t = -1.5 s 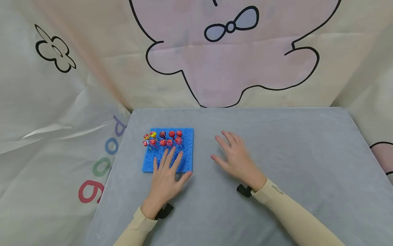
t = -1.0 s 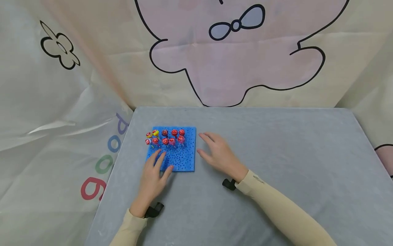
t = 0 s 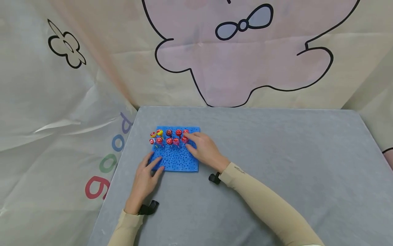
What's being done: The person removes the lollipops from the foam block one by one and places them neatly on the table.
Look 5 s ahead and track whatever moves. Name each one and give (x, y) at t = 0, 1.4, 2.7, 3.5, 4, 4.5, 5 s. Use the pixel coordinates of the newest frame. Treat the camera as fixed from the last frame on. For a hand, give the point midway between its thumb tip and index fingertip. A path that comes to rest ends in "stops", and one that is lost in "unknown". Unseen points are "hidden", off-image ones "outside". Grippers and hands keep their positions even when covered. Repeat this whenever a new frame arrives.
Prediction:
pink lollipop: (185, 140) (185, 137) (207, 132) stops
right hand: (187, 140) (185, 136) (207, 131) (207, 132) (208, 133) (204, 129) (190, 132)

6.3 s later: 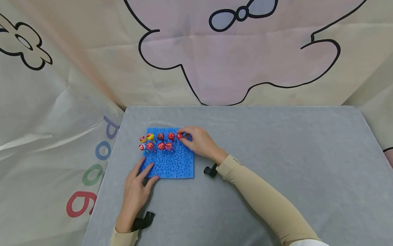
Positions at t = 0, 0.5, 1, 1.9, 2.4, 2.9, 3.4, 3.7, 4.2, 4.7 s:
red lollipop: (180, 136) (180, 135) (180, 135) (184, 128) (201, 125) (213, 124) (212, 131) (210, 136) stops
right hand: (180, 137) (181, 136) (180, 136) (185, 129) (202, 125) (214, 124) (213, 131) (211, 134) stops

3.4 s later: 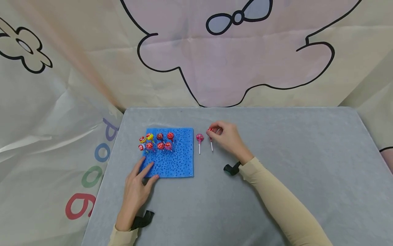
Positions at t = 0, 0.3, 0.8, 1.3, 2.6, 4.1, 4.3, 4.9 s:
right hand: (211, 132) (209, 135) (210, 138) (209, 136) (188, 129) (170, 138) (170, 136) (171, 133)

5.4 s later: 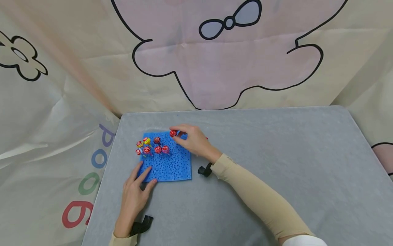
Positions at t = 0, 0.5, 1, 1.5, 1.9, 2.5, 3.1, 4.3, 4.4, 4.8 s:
red lollipop: (173, 133) (186, 131) (203, 130) (213, 130) (215, 131) (214, 137) (214, 140) stops
right hand: (173, 134) (185, 133) (203, 131) (213, 130) (215, 132) (214, 137) (214, 140) (216, 126) (215, 127) (208, 132)

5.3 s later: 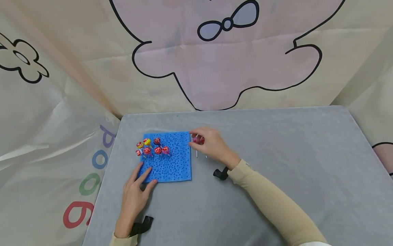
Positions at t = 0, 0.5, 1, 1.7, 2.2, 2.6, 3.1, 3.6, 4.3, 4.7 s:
pink lollipop: (165, 150) (165, 150) (165, 150) (165, 150) (164, 149) (164, 146) (166, 145) (175, 142) (198, 134) (210, 132)
right hand: (191, 140) (175, 147) (167, 151) (164, 152) (164, 152) (164, 149) (166, 147) (174, 144) (198, 135) (210, 133)

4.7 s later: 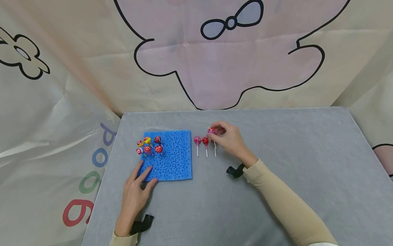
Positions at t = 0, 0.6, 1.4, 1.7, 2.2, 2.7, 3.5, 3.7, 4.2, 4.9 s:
pink lollipop: (211, 131) (223, 131) (226, 137) (225, 139) stops
right hand: (211, 132) (223, 132) (226, 137) (226, 140) (225, 140) (229, 130) (222, 128) (218, 130) (203, 131) (180, 136)

